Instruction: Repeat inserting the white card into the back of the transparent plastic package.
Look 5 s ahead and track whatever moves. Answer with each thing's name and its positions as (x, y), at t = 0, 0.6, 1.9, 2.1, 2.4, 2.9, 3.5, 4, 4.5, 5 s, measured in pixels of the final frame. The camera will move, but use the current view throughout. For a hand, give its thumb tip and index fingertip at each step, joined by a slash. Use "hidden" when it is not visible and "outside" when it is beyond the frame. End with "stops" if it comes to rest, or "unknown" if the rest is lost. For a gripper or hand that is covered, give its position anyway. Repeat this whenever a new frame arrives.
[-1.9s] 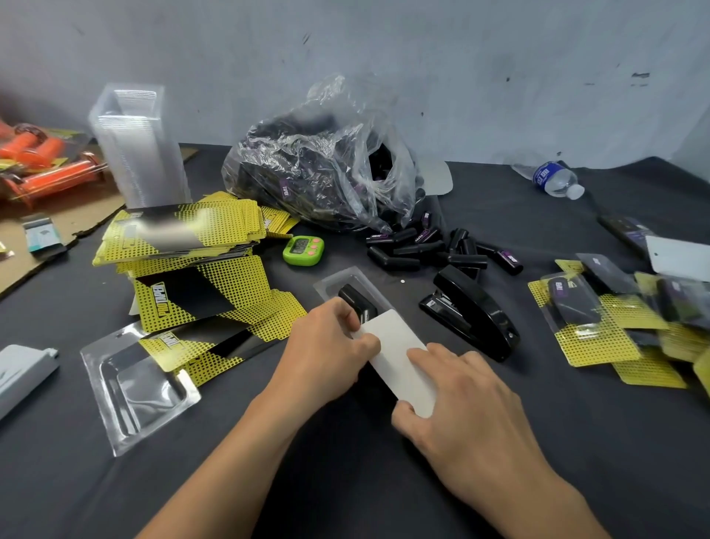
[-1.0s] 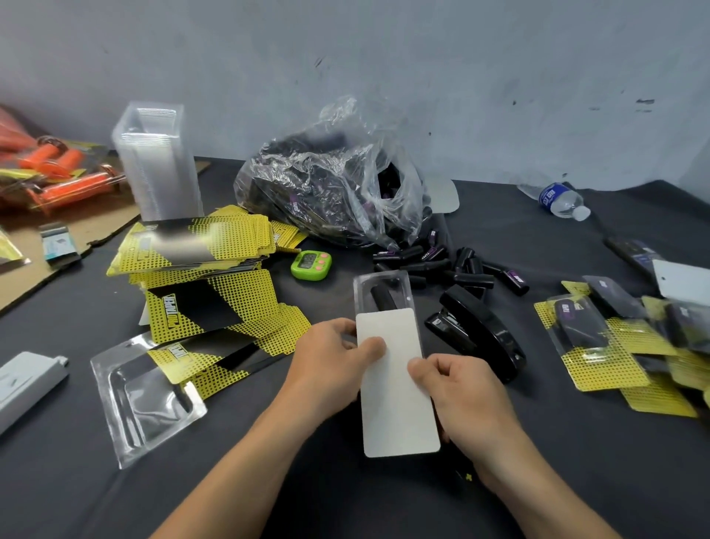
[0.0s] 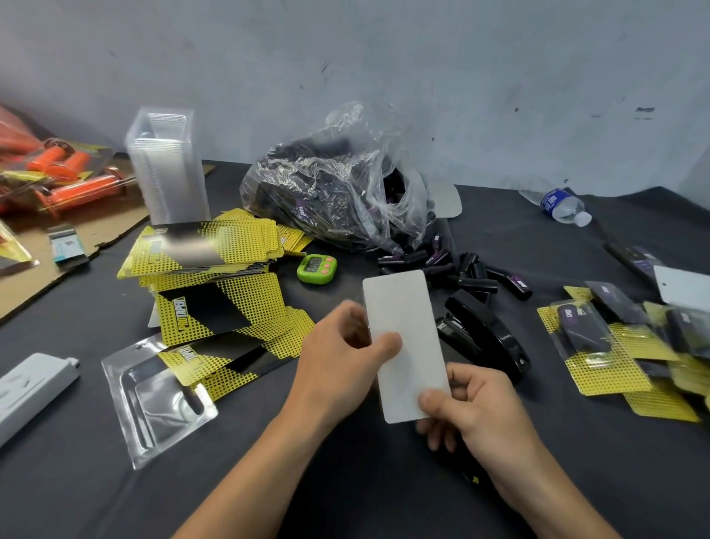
white-backed yellow card: (406, 346) (405, 357) (404, 329) (414, 328) (404, 338) (402, 340) (404, 342) (412, 341) (423, 344) (413, 354)
clear plastic package with black tool: hidden hidden (395, 325) (402, 324) (404, 322) (399, 325) (397, 329) (400, 339) (406, 344) (402, 357)
left hand: (399, 336)/(379, 332) (358, 320)/(359, 309) (394, 370)/(402, 334) (397, 359)/(401, 320) (396, 339)/(402, 322) (397, 343)/(397, 317) (386, 342)/(379, 293) (367, 309)/(370, 300) (354, 336)/(377, 324) (349, 345)/(359, 348)
right hand: (417, 394)/(414, 398) (440, 385)/(444, 392) (437, 362)/(432, 368) (444, 362)/(439, 365) (422, 377)/(414, 375) (428, 367)/(418, 372) (432, 374)/(424, 367) (435, 369)/(430, 363) (467, 345)/(460, 345) (451, 347)/(449, 354)

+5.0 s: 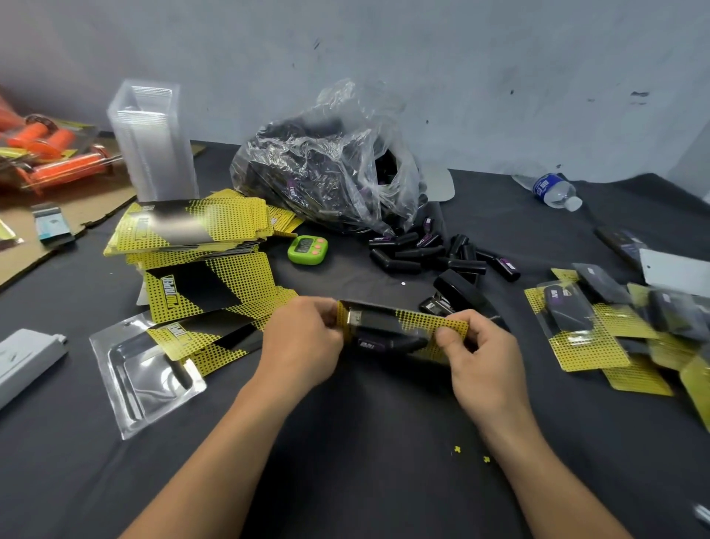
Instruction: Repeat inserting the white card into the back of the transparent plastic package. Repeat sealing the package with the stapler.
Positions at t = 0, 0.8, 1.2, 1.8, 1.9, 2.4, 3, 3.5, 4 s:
white-backed yellow card: (402, 331) (391, 317) (385, 321) (387, 323) (394, 319) (399, 311) (382, 309) (352, 291) (323, 266)
clear plastic package with black tool: (390, 335) (383, 302) (380, 303) (382, 304) (389, 301) (395, 297) (379, 293) (347, 276) (318, 253)
black stapler: (466, 300) (466, 300) (466, 300) (466, 300) (466, 300) (466, 300) (466, 300) (458, 310) (434, 332)
left hand: (338, 323)/(348, 326) (392, 313)/(395, 315) (385, 311)/(384, 304) (393, 335)/(388, 306) (396, 324)/(395, 304) (394, 329)/(402, 311) (376, 316)/(384, 306) (347, 297)/(352, 287) (322, 276)/(328, 266)
right hand: (439, 324)/(437, 331) (422, 340)/(417, 338) (405, 360)/(398, 355) (402, 361)/(396, 356) (407, 357)/(401, 352) (416, 361)/(411, 337) (411, 354)/(398, 356) (452, 326)/(457, 312) (400, 351)/(409, 320)

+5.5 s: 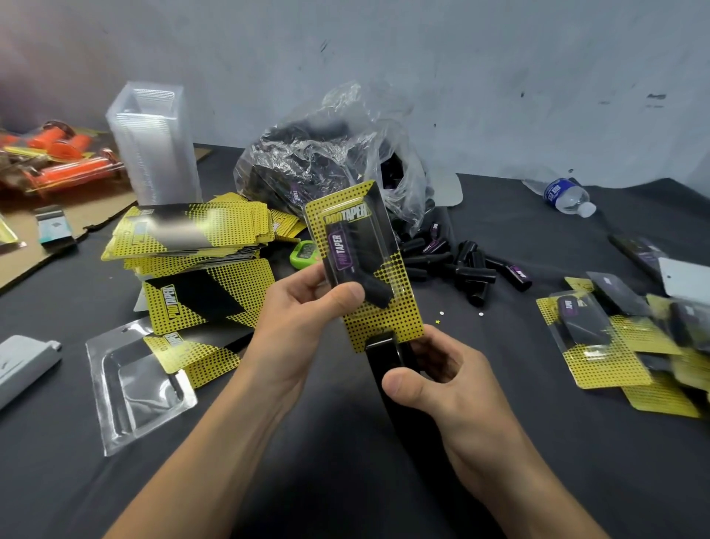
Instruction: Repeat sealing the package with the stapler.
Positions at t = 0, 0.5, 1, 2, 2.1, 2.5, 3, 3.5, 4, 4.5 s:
right hand: (381, 377)/(378, 335) (382, 369)/(376, 333) (384, 361)/(374, 329) (383, 365)/(375, 334) (380, 364)/(375, 334) (381, 363)/(376, 335) (379, 363)/(373, 334) (380, 363)/(377, 336) (383, 360)/(376, 336) (385, 359)/(373, 332)

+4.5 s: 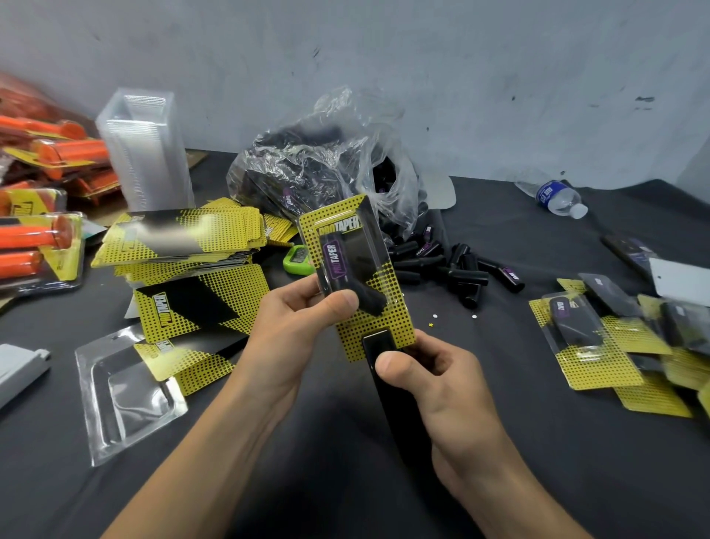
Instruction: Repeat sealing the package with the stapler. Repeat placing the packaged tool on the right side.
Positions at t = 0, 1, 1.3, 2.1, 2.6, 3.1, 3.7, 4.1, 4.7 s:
white-backed yellow card: (357, 278) (352, 295) (373, 291) (388, 271) (406, 316) (440, 283) (615, 346) outside (658, 305)
clear plastic package with black tool: (354, 263) (346, 275) (371, 273) (401, 261) (429, 262) (465, 263) (625, 324) (702, 321) (660, 304)
black stapler: (396, 393) (434, 370) (432, 346) stops
left hand: (354, 297)/(360, 276) (340, 294)/(351, 288) (361, 305)/(376, 289) (381, 333)/(375, 348) (392, 314)/(386, 275) (449, 284)/(473, 274) (576, 304)/(585, 292) (613, 341)/(553, 277) (581, 364)/(594, 329)
right hand: (376, 363)/(364, 336) (440, 303)/(453, 281) (379, 347)/(372, 318) (400, 323)/(425, 271) (424, 322)/(382, 317) (421, 341)/(458, 313) (588, 361)/(641, 313) (686, 335)/outside (642, 322)/(635, 285)

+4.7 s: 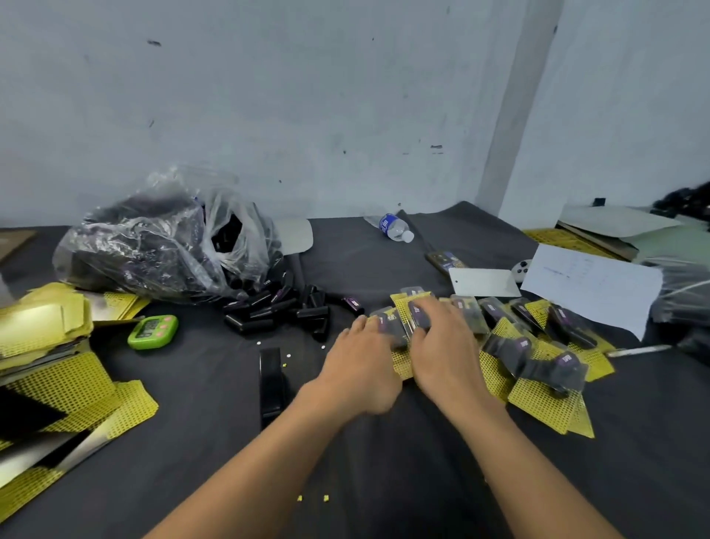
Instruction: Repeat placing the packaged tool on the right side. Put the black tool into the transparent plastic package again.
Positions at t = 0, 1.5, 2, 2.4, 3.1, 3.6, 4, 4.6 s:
white-backed yellow card: (416, 315) hidden hidden hidden hidden hidden (419, 334) (419, 334)
clear plastic package: hidden hidden outside outside outside (112, 302) (192, 367) (207, 384)
left hand: (386, 369)/(399, 337) outside outside outside outside outside/(20, 233) (161, 355)/(162, 343) (180, 371)/(179, 388)
right hand: (421, 326)/(415, 299) outside outside outside outside (149, 269)/(111, 274) (230, 299)/(223, 291) (256, 315)/(257, 318)

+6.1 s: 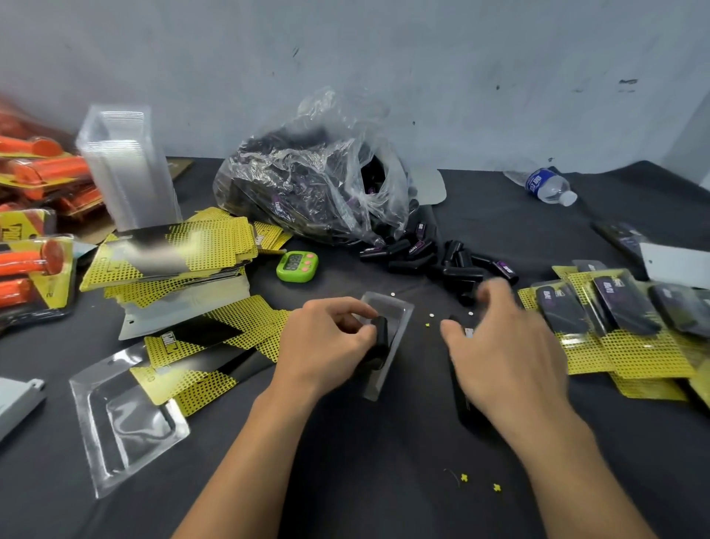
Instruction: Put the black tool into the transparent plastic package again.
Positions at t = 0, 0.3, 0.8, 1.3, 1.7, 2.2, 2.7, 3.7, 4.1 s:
black stapler: (465, 378) (461, 349) (439, 326) (463, 319) (443, 332) (489, 328) stops
clear plastic package: (384, 342) (390, 337) (377, 328) (378, 346) (377, 338) (381, 350) (380, 341) (427, 325) (411, 331)
black tool with purple label: (378, 339) (384, 334) (375, 322) (370, 316) (374, 323) (396, 312) (413, 321) (411, 312) (408, 313)
left hand: (366, 326)/(375, 321) (388, 345)/(385, 329) (374, 326)/(376, 324) (355, 302)/(368, 306) (359, 307)/(373, 310) (384, 304)/(395, 302) (363, 314)/(367, 301) (444, 363)/(413, 277) (433, 345)/(410, 253)
right hand: (441, 317)/(474, 290) (455, 376)/(486, 294) (427, 351)/(469, 303) (502, 372)/(491, 298) (461, 351)/(471, 320) (402, 305)/(407, 294) (420, 323)/(422, 304) (418, 327)/(404, 312) (452, 297)/(397, 303)

